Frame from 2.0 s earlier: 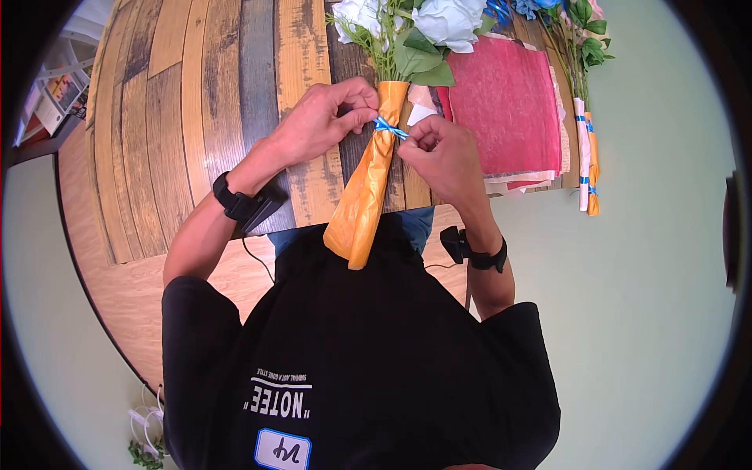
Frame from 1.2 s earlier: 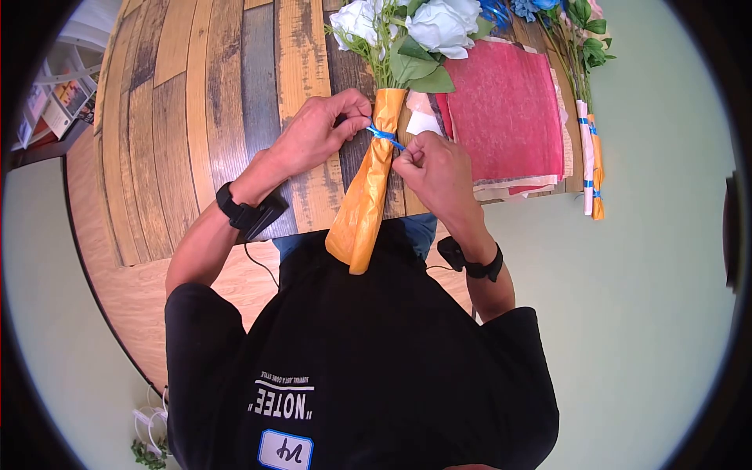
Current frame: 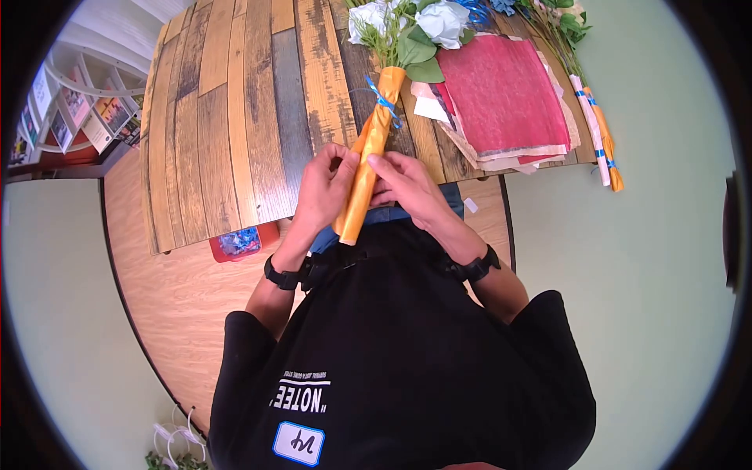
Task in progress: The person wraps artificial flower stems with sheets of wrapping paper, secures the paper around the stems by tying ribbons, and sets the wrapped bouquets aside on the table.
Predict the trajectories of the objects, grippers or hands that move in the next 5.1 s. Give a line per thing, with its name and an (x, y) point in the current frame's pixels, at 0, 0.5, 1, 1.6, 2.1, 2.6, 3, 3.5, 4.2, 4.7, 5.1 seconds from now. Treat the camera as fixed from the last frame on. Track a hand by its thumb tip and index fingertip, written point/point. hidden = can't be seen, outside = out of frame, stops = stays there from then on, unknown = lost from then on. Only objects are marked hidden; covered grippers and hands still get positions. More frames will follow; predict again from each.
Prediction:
white rose bouquet wrapped in orange paper: (388, 89) (385, 89) (388, 83) (377, 83) (360, 77) (338, 69) (323, 67) (302, 67) (303, 50) (252, 62) (259, 64)
short blue ribbon: (384, 102) (382, 101) (387, 94) (375, 94) (358, 87) (333, 82) (320, 78) (301, 79) (303, 62) (255, 76) (260, 76)
left hand: (358, 157)/(353, 166) (351, 172)/(359, 170) (364, 194)/(363, 186) (352, 209)/(350, 183) (334, 210)/(328, 180) (314, 202)/(310, 183) (302, 191)/(296, 173) (308, 194)/(303, 186) (311, 186)/(307, 178) (295, 185)/(298, 184) (288, 175)/(290, 171)
right hand: (375, 155)/(364, 167) (364, 159)/(357, 158) (372, 145)/(368, 140) (348, 127)/(356, 134) (328, 118)/(335, 127) (292, 118)/(306, 143) (286, 114)/(296, 136) (279, 121)/(293, 146) (277, 113)/(298, 136) (248, 130)/(266, 149) (251, 128)/(266, 146)

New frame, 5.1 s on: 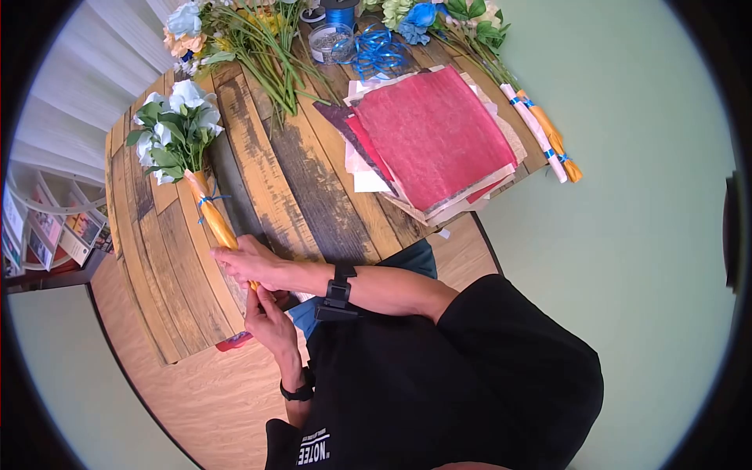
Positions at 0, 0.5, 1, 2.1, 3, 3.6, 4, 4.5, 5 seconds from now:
white rose bouquet wrapped in orange paper: (200, 188) (207, 178) (209, 172) (205, 172) (204, 172) (203, 172) (202, 172) (199, 174) (198, 180)
short blue ribbon: (204, 200) (213, 192) (215, 185) (211, 183) (210, 183) (209, 183) (207, 183) stops
long curly blue ribbon: hidden hidden hidden hidden (372, 53) outside outside outside (323, 125)
left hand: (259, 286)/(260, 278) (260, 281)/(271, 283) (260, 276)/(265, 275) (255, 272)/(245, 260) stops
right hand: (213, 253)/(231, 265) (317, 254)/(303, 238) (386, 69)/(388, 75) (371, 54)/(374, 55) (374, 69)/(379, 68) outside outside unknown

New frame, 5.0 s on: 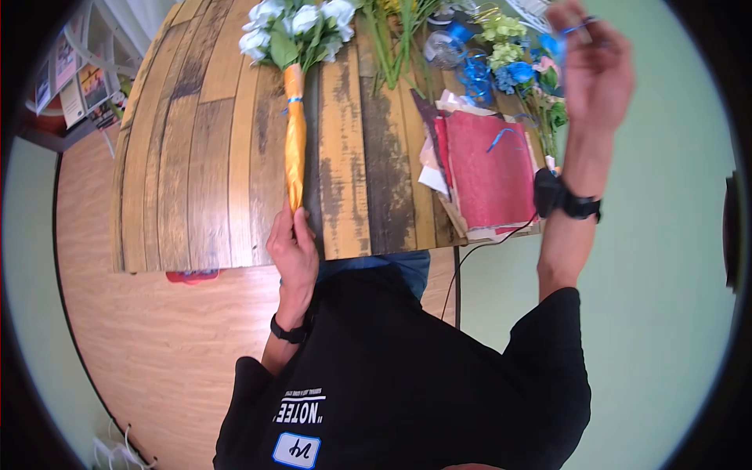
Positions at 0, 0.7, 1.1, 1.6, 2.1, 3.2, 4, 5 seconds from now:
white rose bouquet wrapped in orange paper: (294, 88) (287, 92) (287, 92) (286, 93) (285, 94) (283, 107) (283, 105) (286, 99)
long curly blue ribbon: (517, 127) (373, 189) (370, 192) (363, 187) (363, 185) (363, 165) (312, 202) (322, 204)
left hand: (299, 212)/(293, 196) (289, 214)/(282, 196) stops
right hand: (598, 18)/outside (310, 173)/(300, 189) (296, 203)/(288, 190) (296, 187)/(294, 169) (292, 210)/(298, 204) (307, 174)/(301, 127) (314, 212)/(319, 212) (327, 193)/(318, 211)

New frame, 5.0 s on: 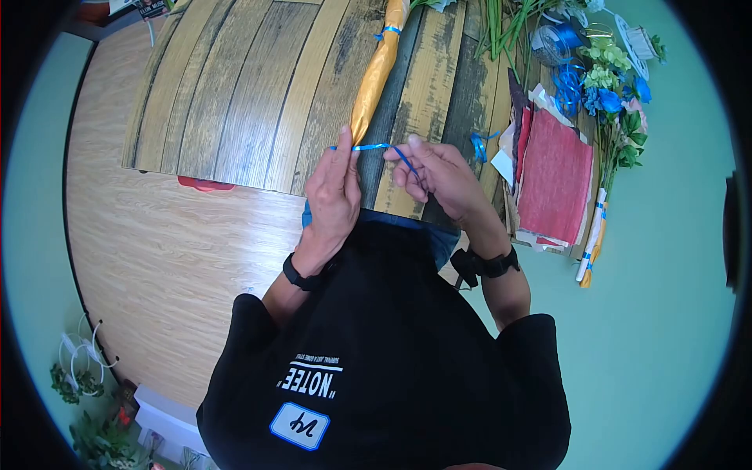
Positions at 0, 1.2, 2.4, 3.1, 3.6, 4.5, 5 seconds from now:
long curly blue ribbon: (397, 152) (359, 141) (445, 111) (340, 134) (332, 136) (360, 153) (380, 157)
left hand: (352, 155)/(350, 125) (354, 154)/(343, 120) (352, 155)/(336, 124) (347, 163)/(312, 129) (345, 164)/(331, 135) (350, 162)/(345, 131) (349, 170)/(354, 135)
right hand: (408, 142)/(388, 157) (365, 139)/(361, 149) (451, 121)/(444, 126) (362, 142)/(345, 141) (354, 146)/(339, 146) (369, 153)/(360, 157) (390, 142)/(388, 156)

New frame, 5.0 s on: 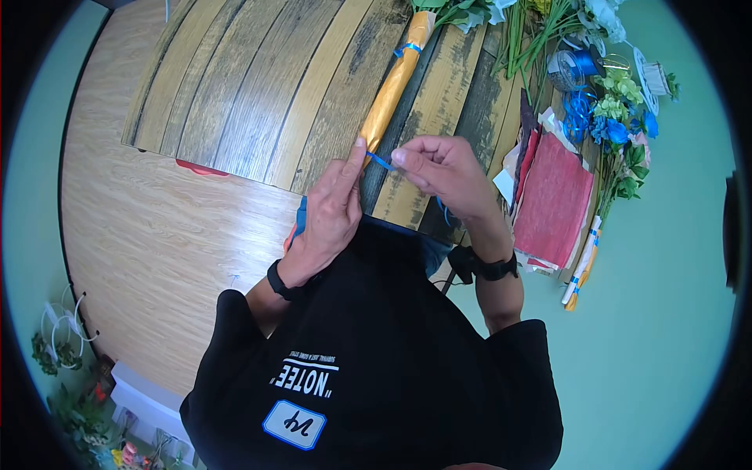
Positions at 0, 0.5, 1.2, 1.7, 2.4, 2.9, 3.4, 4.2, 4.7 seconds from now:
white rose bouquet wrapped in orange paper: (417, 38) (419, 38) (419, 37) (419, 37) (421, 39) (422, 42) (428, 48) stops
short blue ribbon: (412, 47) (414, 49) (414, 47) (413, 46) (416, 49) (417, 53) (421, 59) stops
long curly blue ribbon: (387, 166) (394, 166) (382, 163) (406, 171) (377, 151) (396, 164) (391, 178) (389, 191) (404, 165)
left hand: (352, 174)/(363, 140) (360, 179)/(370, 139) (360, 179)/(369, 138) (357, 176)/(368, 136) (366, 179)/(378, 147) (365, 188)/(381, 156) (368, 195)/(387, 167) (370, 194)/(382, 174) (372, 193)/(384, 160)
right hand: (399, 153)/(395, 166) (383, 133)/(384, 137) (384, 168)/(394, 184) (394, 150)/(397, 171) (351, 119)/(339, 114) (311, 113)/(303, 107) (310, 129)/(305, 120) (302, 148)/(298, 142) (312, 138)/(303, 128)

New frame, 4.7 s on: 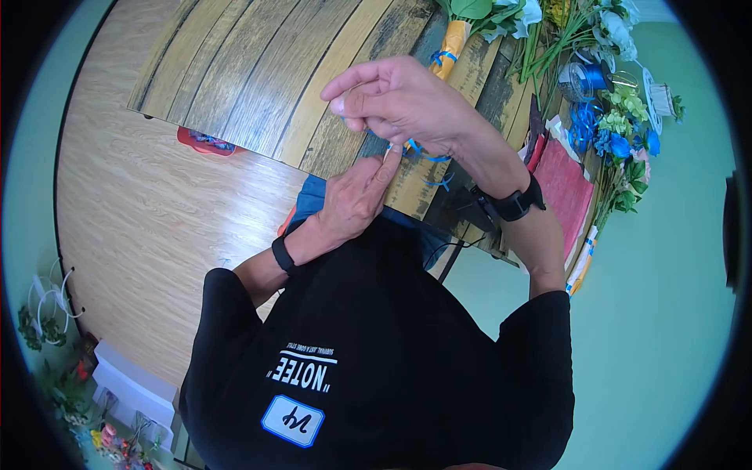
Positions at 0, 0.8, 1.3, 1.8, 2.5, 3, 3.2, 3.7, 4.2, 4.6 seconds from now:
white rose bouquet wrapped in orange paper: (454, 43) (456, 45) (457, 45) (437, 81) (458, 46) stops
long curly blue ribbon: (421, 150) (404, 179) (419, 157) (394, 124) (387, 128) (397, 129) (417, 132) (441, 118) (443, 116) (437, 109)
left hand: (382, 178)/(400, 145) (384, 182)/(405, 160) (387, 179)/(405, 147) (385, 174)/(409, 141) (392, 174)/(408, 141) (395, 172)/(413, 141) (396, 171)/(421, 144) (393, 172)/(415, 141) (392, 172)/(415, 142) (386, 164)/(404, 136)
right hand: (336, 110)/(325, 102) (318, 139)/(306, 132) (339, 104)/(327, 102) outside (411, 157)/(410, 153) (410, 163)/(408, 161) (417, 160)/(413, 158) (433, 150)/(424, 149) (416, 157)/(410, 162) (425, 155)/(413, 165)

